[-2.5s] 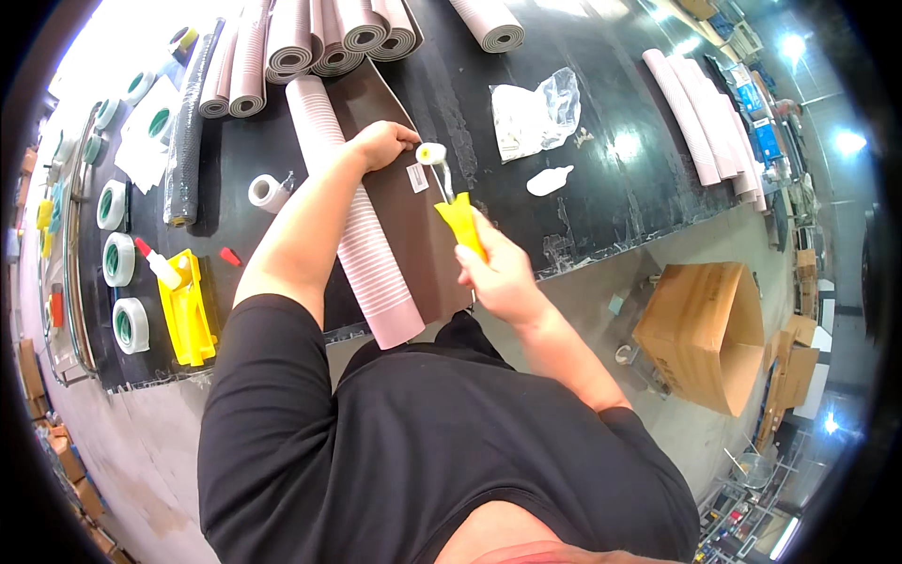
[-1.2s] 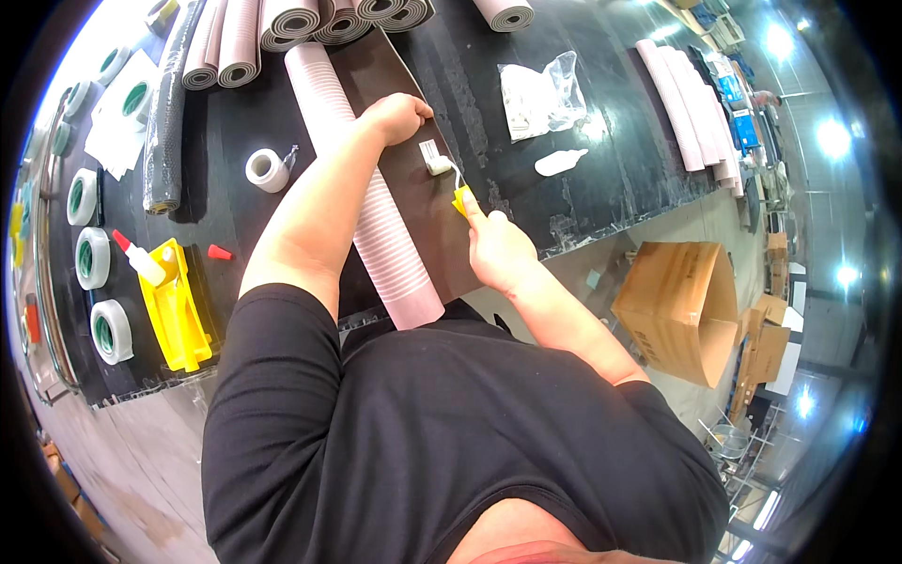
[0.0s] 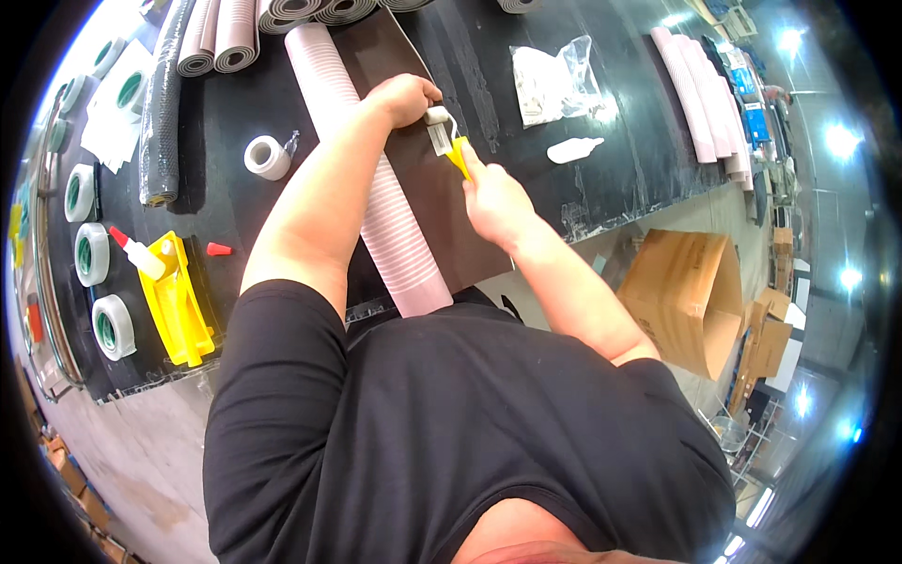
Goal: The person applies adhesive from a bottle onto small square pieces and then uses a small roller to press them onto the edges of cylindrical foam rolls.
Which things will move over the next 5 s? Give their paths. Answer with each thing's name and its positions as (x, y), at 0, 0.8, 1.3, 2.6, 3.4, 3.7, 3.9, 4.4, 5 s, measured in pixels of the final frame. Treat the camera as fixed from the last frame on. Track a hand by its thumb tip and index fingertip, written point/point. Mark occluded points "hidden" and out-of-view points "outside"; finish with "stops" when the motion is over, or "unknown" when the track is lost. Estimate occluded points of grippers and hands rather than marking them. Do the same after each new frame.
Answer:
small roller with yellow handle: (457, 151) (472, 187) (458, 159) (462, 152) (474, 185) (498, 173) (492, 170) (489, 171) (522, 262)
pink and brown foam roll: (397, 204) (397, 200) (393, 201) (397, 196) (391, 195) (388, 187) (389, 182) (374, 161) (465, 138)
left hand: (426, 102)/(436, 97) (418, 99)/(435, 97) (418, 101)/(433, 97) (422, 100)/(437, 97) (421, 105)/(430, 99) (417, 93)/(422, 89) (396, 94)/(395, 86) (399, 219)/(326, 196) (463, 286)/(380, 195)
right hand: (471, 185)/(466, 151) (488, 225)/(484, 187) (476, 191)/(468, 161) (475, 185)/(473, 149) (491, 224)/(484, 186) (471, 224)/(501, 193) (473, 217)/(485, 193) (473, 216)/(484, 194) (511, 296)/(517, 267)

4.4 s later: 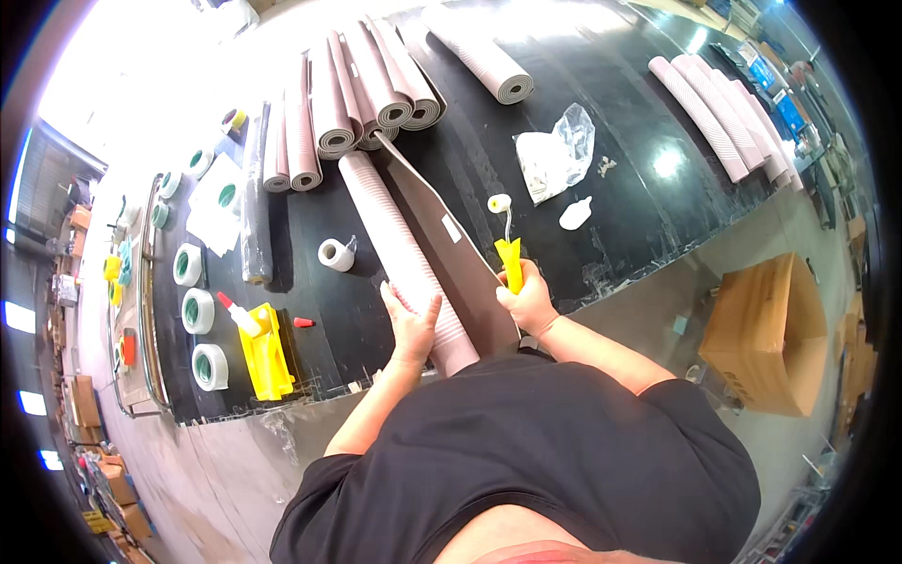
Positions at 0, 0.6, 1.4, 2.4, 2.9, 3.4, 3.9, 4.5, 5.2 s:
small roller with yellow handle: (507, 250) (525, 319) (503, 38) (703, 131) (719, 146) (734, 141) (717, 153) (732, 198) (513, 309)
pink and brown foam roll: (411, 254) (456, 227) (446, 54) (462, 81) stops
pink and brown foam roll: (702, 116) (702, 116) (702, 116) (702, 116) (702, 116) (696, 118) (688, 114) (702, 132) (466, 236)
left hand: (438, 297)/(385, 283) (466, 338)/(414, 278) (482, 69)/(428, 56) (453, 184)/(447, 165) (421, 273)/(403, 244) (447, 269)/(437, 240) (448, 257)/(439, 227) (678, 199)/(663, 175) (486, 271)/(469, 257)
right hand: (499, 289)/(508, 270) (520, 349)/(520, 322) (492, 60)/(503, 53) (696, 148)/(707, 149) (715, 159)/(723, 149) (728, 157)/(732, 150) (715, 177)/(719, 155) (713, 219)/(711, 201) (501, 344)/(498, 322)

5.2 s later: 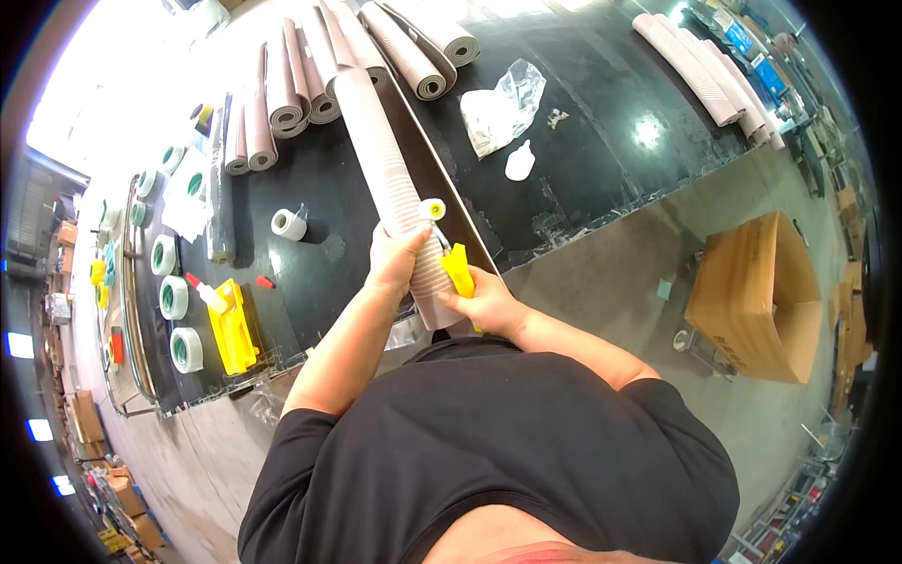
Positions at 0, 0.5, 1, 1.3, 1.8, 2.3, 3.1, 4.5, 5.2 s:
small roller with yellow handle: (454, 261) (498, 234) (595, 169) (585, 155) stops
pink and brown foam roll: (399, 190) (409, 210) (418, 204) (421, 196) (421, 191) (421, 191) (412, 199) (387, 198) (388, 201)
small white square label: hidden hidden hidden hidden hidden hidden (439, 169) (450, 217) (448, 215)
left hand: (426, 225)/(411, 215) (427, 242)/(405, 206) (446, 235)/(457, 221) (457, 229)/(463, 218) (460, 230)/(465, 220) (463, 228)/(467, 222) (458, 213)/(463, 208) (441, 221)/(441, 205) (446, 212)/(440, 208)
right hand: (442, 297)/(441, 276) (477, 264)/(485, 245) (586, 190)/(600, 169) (579, 136)/(583, 121) (517, 123)/(510, 115) (515, 122)/(514, 118) (449, 177)/(448, 170) (456, 202)/(454, 191) (451, 228)/(442, 197)

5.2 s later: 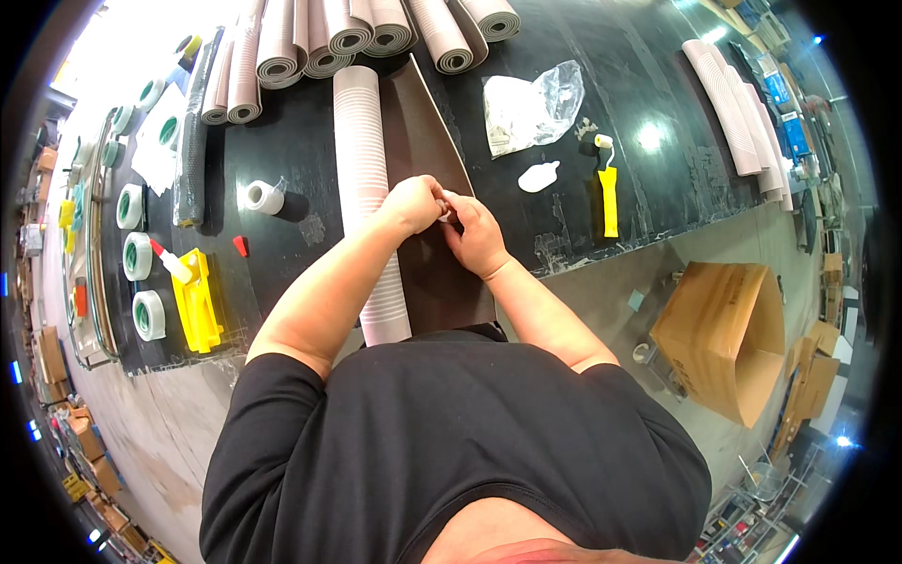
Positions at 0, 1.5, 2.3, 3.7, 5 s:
pink and brown foam roll: (383, 195) (362, 229) (379, 220) (374, 216) (386, 221)
white glue bottle: (537, 178) (537, 178) (541, 183) (454, 182) (478, 176)
small white square label: (445, 211) (405, 187) (432, 163) (432, 154) (447, 152)
left hand: (444, 207)/(438, 199) (401, 186)/(399, 183) (431, 154)/(431, 155) (431, 142)/(430, 147) (448, 144)/(448, 147)
right hand: (446, 226)/(445, 194) (451, 226)/(452, 199) (517, 193)/(521, 180) (466, 179)/(448, 179) (490, 179)/(473, 171)

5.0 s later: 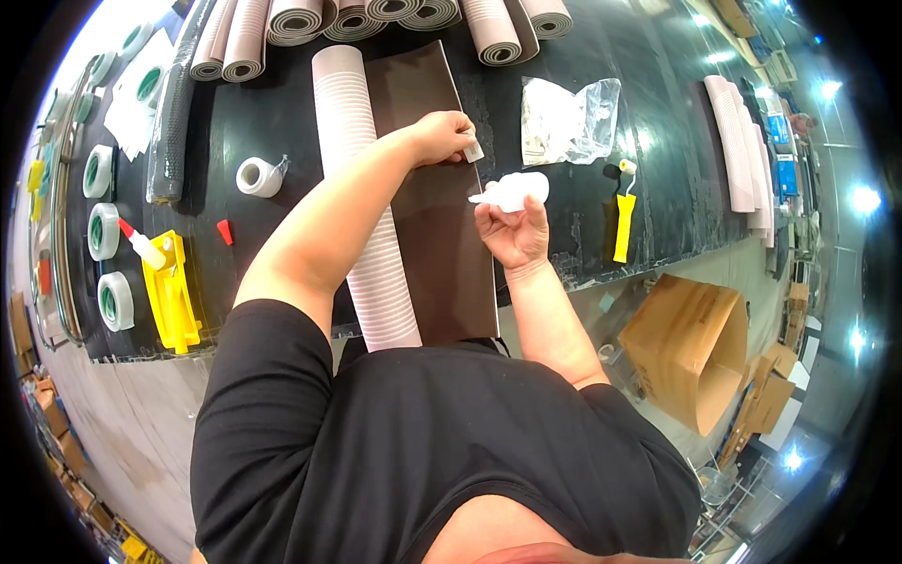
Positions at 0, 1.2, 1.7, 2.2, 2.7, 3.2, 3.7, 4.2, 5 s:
white glue bottle: (516, 190) (521, 190) (505, 196) (500, 196) (502, 201) (495, 198) (500, 208) (499, 194) (507, 197)
right hand: (528, 196)/(510, 182) (505, 190)/(504, 182) (484, 199)/(486, 186) (475, 198)/(477, 189) (476, 204)/(479, 195) (469, 200)/(474, 189) (472, 211)/(478, 204) (473, 195)/(478, 186) (485, 192)/(484, 189)

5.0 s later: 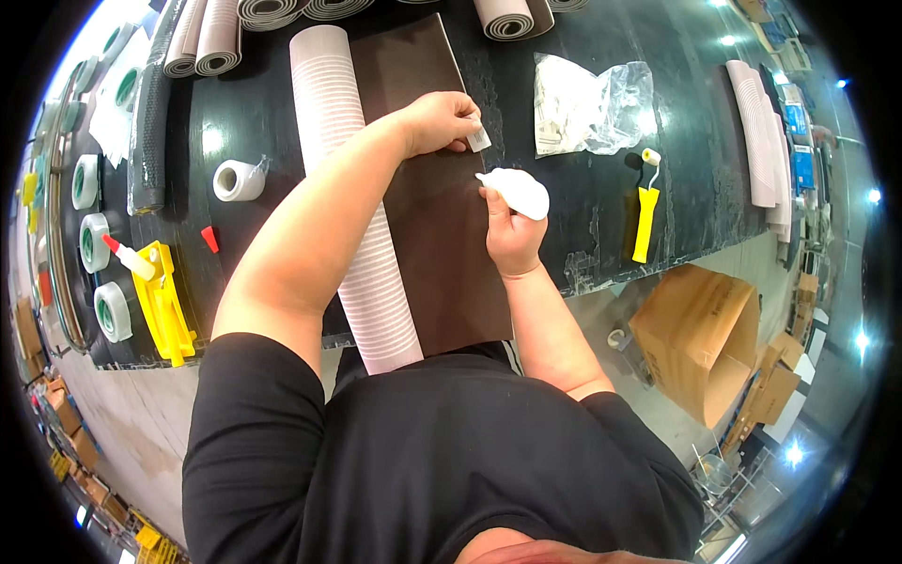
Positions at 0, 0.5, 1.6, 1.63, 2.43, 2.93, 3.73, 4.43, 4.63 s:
white glue bottle: (519, 192) (517, 193) (526, 215) (529, 216) (524, 206) (510, 200) (517, 212) (535, 211) (521, 195)
right hand: (494, 186)/(493, 182) (485, 192)/(492, 183) (498, 209)/(498, 203) (501, 208)/(499, 204) (499, 200)/(498, 200) (479, 201)/(485, 189) (482, 211)/(489, 202) (501, 204)/(500, 200) (488, 193)/(491, 184)

